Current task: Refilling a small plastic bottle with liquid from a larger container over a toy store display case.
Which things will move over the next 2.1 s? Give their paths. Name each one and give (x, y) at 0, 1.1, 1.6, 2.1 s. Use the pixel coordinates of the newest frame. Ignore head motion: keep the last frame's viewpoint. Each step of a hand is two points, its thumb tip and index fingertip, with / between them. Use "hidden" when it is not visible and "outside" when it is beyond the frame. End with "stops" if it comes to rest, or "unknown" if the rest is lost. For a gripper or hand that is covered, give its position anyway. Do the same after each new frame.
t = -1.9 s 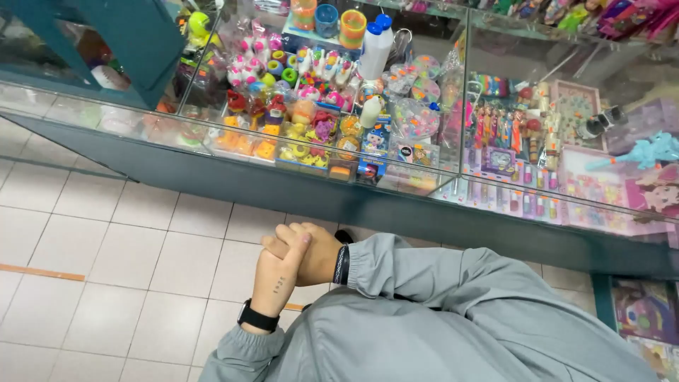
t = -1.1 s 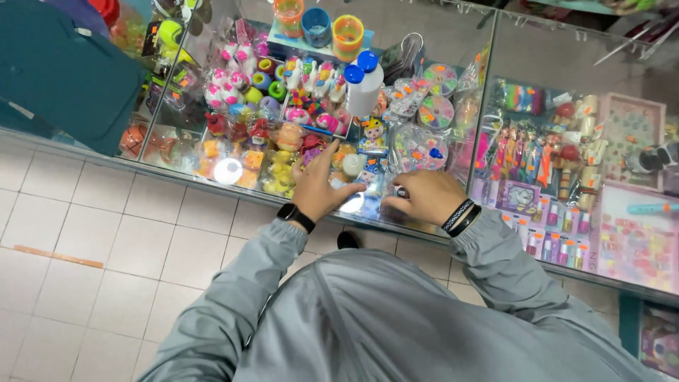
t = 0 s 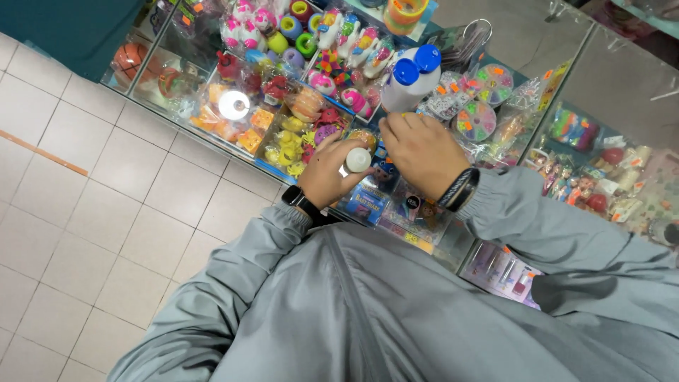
large white bottle with blue flip cap: (408, 85) hidden (537, 37) (553, 65)
small translucent plastic bottle: (356, 161) (355, 155) (360, 159) (373, 166)

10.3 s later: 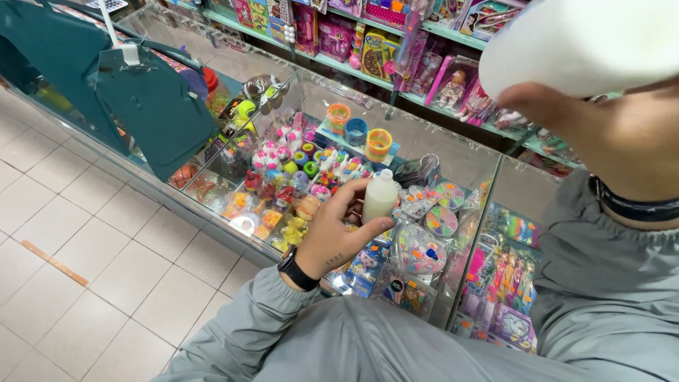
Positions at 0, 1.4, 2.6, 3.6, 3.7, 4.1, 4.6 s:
large white bottle with blue flip cap: (584, 45) (500, 114) (545, 135) (503, 121) (501, 123) (500, 121) (530, 118)
small translucent plastic bottle: (380, 198) (387, 216) (386, 227) (417, 234) (418, 234) (415, 237) (412, 236)
left hand: (390, 222)/(382, 187) (394, 236)/(391, 204) (383, 242)/(399, 222) (429, 255)/(424, 224) (427, 256)/(424, 222) (423, 260)/(421, 220) (420, 259)/(419, 224)
right hand: (523, 90)/(547, 56) (480, 118)/(518, 83) (602, 128)/(546, 96) (578, 96)/(491, 80) (571, 97)/(484, 83) (561, 106)/(469, 91) (612, 105)/(538, 66)

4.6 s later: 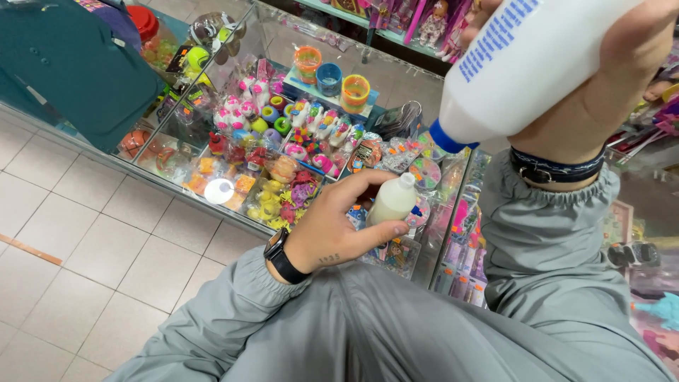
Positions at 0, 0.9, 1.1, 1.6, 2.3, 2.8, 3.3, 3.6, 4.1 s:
large white bottle with blue flip cap: (536, 51) (580, 108) (585, 114) (513, 78) (494, 72) (549, 65) (678, 125) (653, 102) (668, 85)
small translucent plastic bottle: (393, 202) (394, 206) (392, 207) (382, 199) (378, 196) (375, 195) (377, 198) (372, 197) (361, 200)
left hand: (402, 226)/(399, 186) (402, 230)/(402, 190) (401, 232)/(398, 191) (394, 219)/(388, 182) (390, 217)/(383, 181) (387, 216)/(381, 179) (393, 218)/(386, 184) (386, 216)/(380, 181) (374, 218)/(367, 183)
right hand: (655, 25)/outside (670, 131)/(589, 18) (638, 141)/(610, 37) (614, 70)/(505, 17) (576, 60)/(465, 29) (666, 74)/(530, 47) outside (582, 141)/(525, 45) outside

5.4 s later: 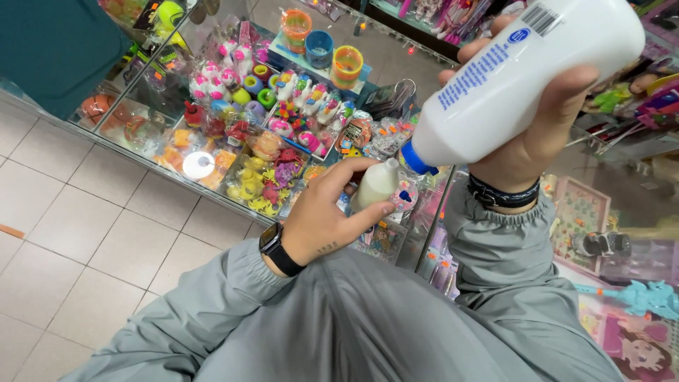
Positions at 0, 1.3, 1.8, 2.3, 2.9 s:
large white bottle with blue flip cap: (525, 83) (582, 60) (596, 94) (440, 140) (503, 106)
small translucent plastic bottle: (377, 186) (375, 194) (346, 188) (330, 191) (330, 200)
left hand: (390, 205)/(383, 172) (387, 210)/(380, 176) (356, 203)/(352, 171) (348, 204)/(333, 192) (353, 205)/(334, 194)
right hand: (584, 86)/(510, 21) (652, 69)/outside (605, 76)/(586, 50) (485, 177)/(471, 96) (558, 132)/(527, 51)

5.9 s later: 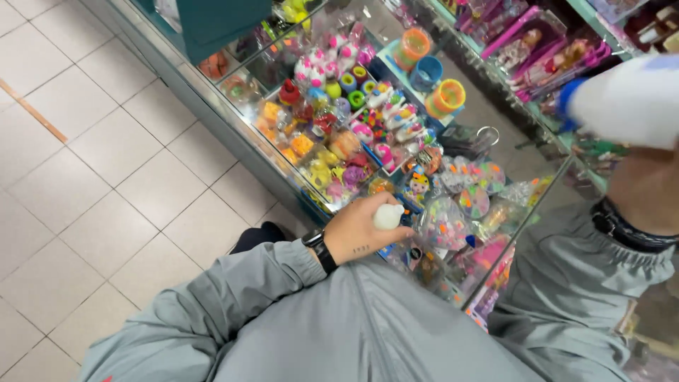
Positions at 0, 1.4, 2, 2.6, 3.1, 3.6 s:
large white bottle with blue flip cap: (634, 101) (500, 107) (484, 25) (490, 32) (569, 169) (371, 68)
small translucent plastic bottle: (387, 216) (337, 119) (352, 79) (343, 82) (326, 114) (325, 118)
left hand: (411, 227)/(394, 210) (342, 134)/(350, 118) (352, 89)/(373, 80) (346, 94)/(365, 80) (331, 130)/(337, 111) (330, 132)/(336, 113)
right hand: (675, 132)/outside (518, 112)/(545, 99) outside/(515, 8) outside/(539, 13) (565, 170)/(573, 173) (373, 80)/(421, 47)

